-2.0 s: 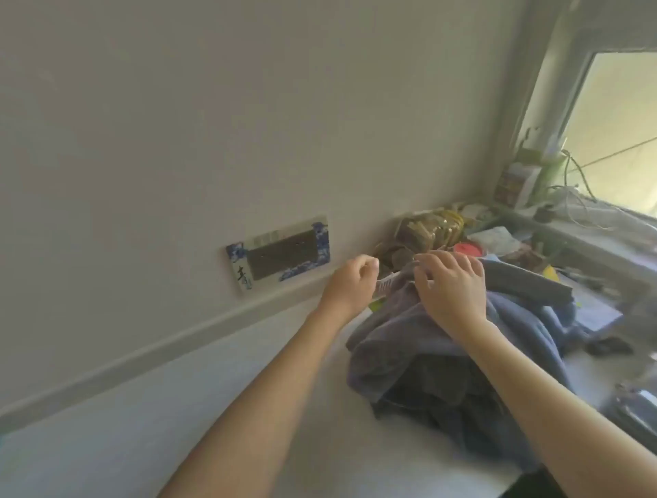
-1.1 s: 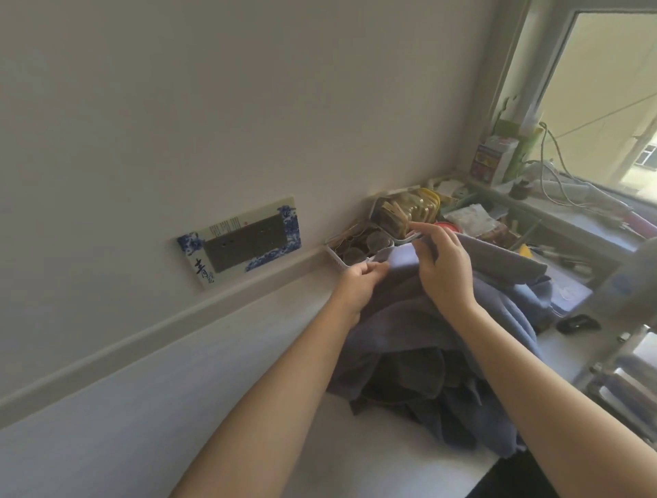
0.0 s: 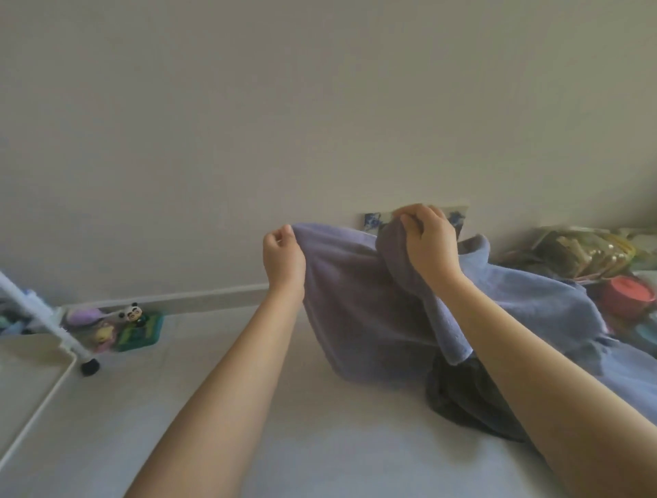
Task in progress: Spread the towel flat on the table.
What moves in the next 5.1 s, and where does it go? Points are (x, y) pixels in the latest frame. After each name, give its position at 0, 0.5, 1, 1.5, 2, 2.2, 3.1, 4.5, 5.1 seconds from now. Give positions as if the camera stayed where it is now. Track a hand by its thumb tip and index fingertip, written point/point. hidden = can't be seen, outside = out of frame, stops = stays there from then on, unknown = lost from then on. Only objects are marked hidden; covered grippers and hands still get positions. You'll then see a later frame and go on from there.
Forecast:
purple-gray towel: (436, 308) (235, 370) (209, 393) (162, 427) (165, 394) (188, 379) (221, 444) (227, 431) (213, 444)
left hand: (283, 228)/(290, 232) (141, 282)/(150, 287) (156, 321)/(159, 325) (70, 343)/(74, 341) (87, 291)/(98, 306) (118, 296)/(99, 319) (164, 341)/(148, 348) (164, 398)/(156, 378) (205, 415)/(198, 395)
right hand: (409, 215)/(395, 215) (267, 256)/(262, 259) (232, 320)/(240, 323) (105, 350)/(151, 363) (169, 238)/(172, 246) (218, 213)/(221, 223) (251, 311)/(256, 320) (182, 399)/(197, 368) (254, 397)/(265, 378)

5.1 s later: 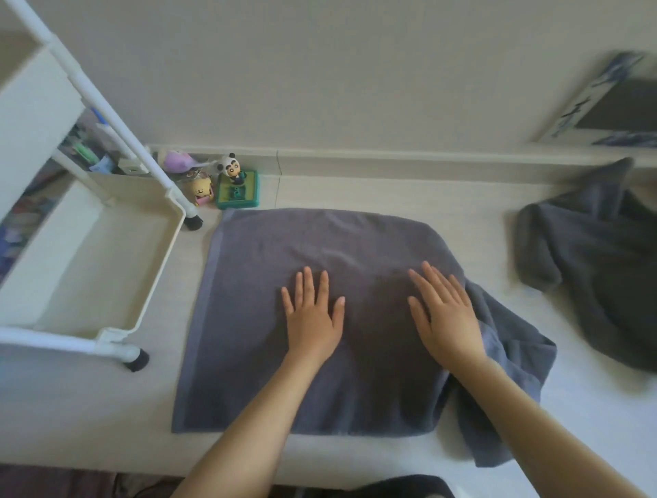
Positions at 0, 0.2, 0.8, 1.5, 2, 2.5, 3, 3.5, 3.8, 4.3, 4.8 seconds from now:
purple-gray towel: (354, 329) (354, 331) (372, 333) (424, 324) (420, 320) (488, 332) outside outside outside outside outside
left hand: (341, 299)/(322, 273) (391, 296)/(367, 263) (430, 310)/(400, 274) (486, 301)/(456, 262) (473, 298)/(452, 269) outside outside outside outside outside outside
right hand: (413, 295)/(413, 273) (487, 296)/(493, 285) (526, 284)/(532, 297) (608, 283)/(615, 259) (575, 313)/(574, 309) outside outside outside outside outside unknown

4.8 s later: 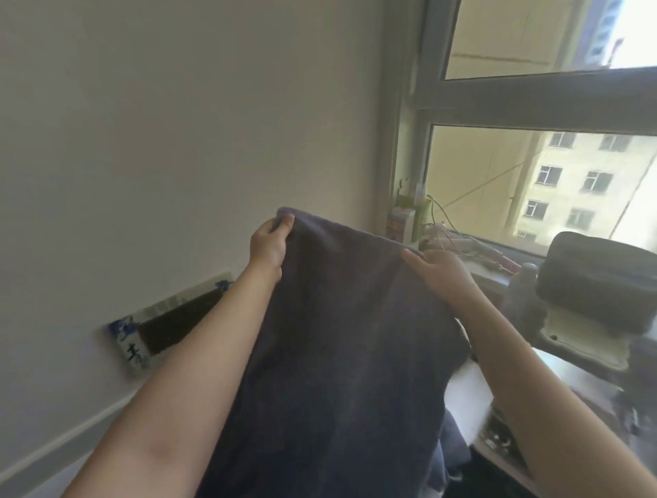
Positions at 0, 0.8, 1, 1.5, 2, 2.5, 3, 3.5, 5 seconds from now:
purple-gray towel: (339, 380) outside outside outside outside outside outside outside outside
left hand: (293, 215)/(298, 222) (35, 327)/(71, 322) outside outside outside outside outside outside outside
right hand: (403, 248)/(416, 274) (85, 365)/(95, 395) outside outside outside outside outside outside outside/(113, 497)

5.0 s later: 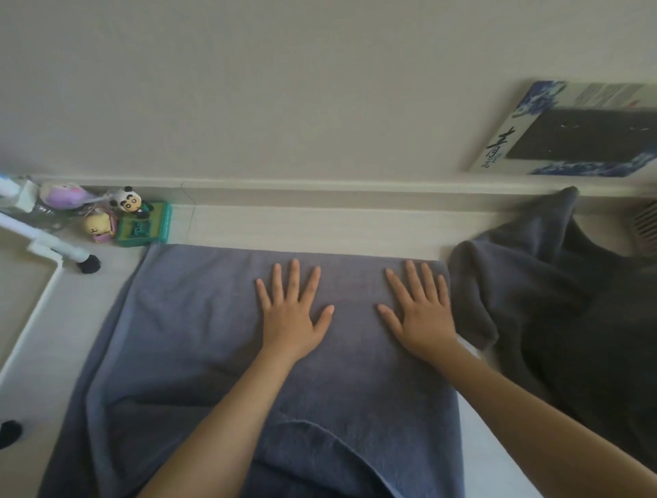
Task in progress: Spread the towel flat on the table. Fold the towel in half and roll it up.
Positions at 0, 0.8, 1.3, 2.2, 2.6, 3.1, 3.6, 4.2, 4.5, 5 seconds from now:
purple-gray towel: (282, 375) (283, 387) (281, 400) (264, 412) (263, 409) (266, 400) (267, 404) (262, 367) (266, 378) (263, 395)
left hand: (329, 307)/(313, 269) (297, 376)/(287, 339) (130, 434)/(97, 426) (132, 446)/(134, 408) (209, 435)/(208, 381) (271, 447)/(274, 390) (244, 433)/(243, 383) (246, 421)/(230, 377) (212, 422)/(218, 370) (122, 443)/(142, 437)
right hand: (380, 302)/(390, 270) (366, 354)/(375, 329) (240, 385)/(256, 362) (191, 464)/(220, 410) (229, 445)/(258, 396) (314, 455)/(340, 410) (356, 465)/(382, 420) (336, 346)/(338, 313) (257, 438)/(281, 383) outside/(146, 482)

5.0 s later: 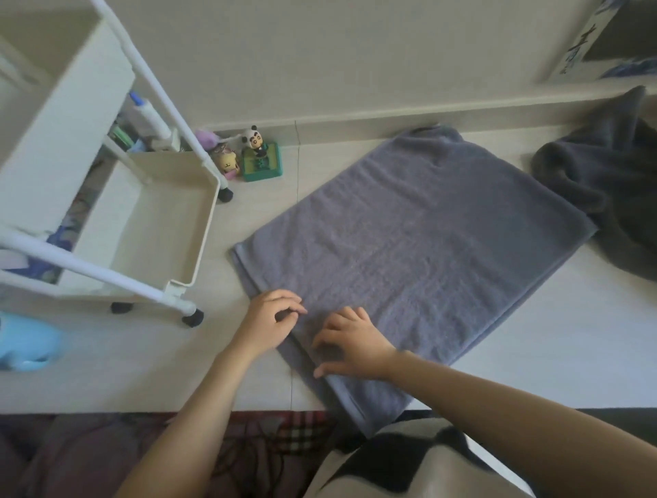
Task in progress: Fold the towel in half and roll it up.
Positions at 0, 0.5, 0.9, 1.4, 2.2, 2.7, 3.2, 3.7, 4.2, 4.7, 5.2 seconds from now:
purple-gray towel: (406, 262) (400, 258) (422, 259) (458, 279) (463, 269) (458, 265) (454, 262) (461, 257) (451, 273) (447, 284) (435, 273)
left hand: (296, 308)/(303, 312) (305, 332)/(308, 324) (319, 315)/(312, 308) (413, 287)/(388, 280) (413, 241)/(409, 231) (406, 234)/(406, 215) (395, 265)/(380, 242) (409, 338)/(405, 318) (412, 338)/(407, 330) (432, 250)/(425, 248) (422, 225)/(402, 223)
right hand: (312, 370)/(314, 343) (311, 348)/(314, 337) (368, 318)/(370, 315) (482, 301)/(474, 306) (496, 298)/(502, 290) (557, 295)/(551, 283) (485, 294)/(488, 278) (452, 351)/(453, 335) (468, 347)/(470, 354) (487, 247)/(500, 259) (466, 232)/(479, 229)

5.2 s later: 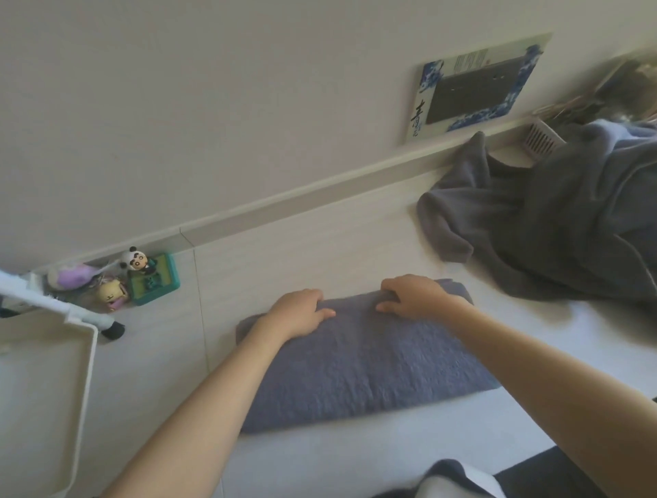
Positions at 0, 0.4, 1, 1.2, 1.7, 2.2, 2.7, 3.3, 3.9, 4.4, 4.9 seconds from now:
purple-gray towel: (359, 354) (364, 349) (362, 349) (369, 350) (371, 349) (412, 346) (449, 332) (449, 332) (447, 333) (427, 349) (239, 390)
left hand: (333, 309)/(315, 308) (348, 332)/(340, 307) (279, 336)/(262, 320) (266, 352)/(235, 355) (274, 333)/(264, 334) (400, 296)/(368, 284) (499, 304)/(489, 290) (440, 315)/(413, 288) (439, 315)/(413, 287) (403, 345)/(390, 351) (200, 404)/(199, 401)
right hand: (376, 303)/(388, 293) (358, 329)/(355, 309) (388, 314)/(392, 283) (347, 334)/(350, 302) (343, 339)/(351, 313) (452, 300)/(437, 298) (509, 287)/(474, 303) (478, 303)/(479, 301) (475, 302)/(467, 270) (446, 334)/(452, 338) (282, 383)/(267, 341)

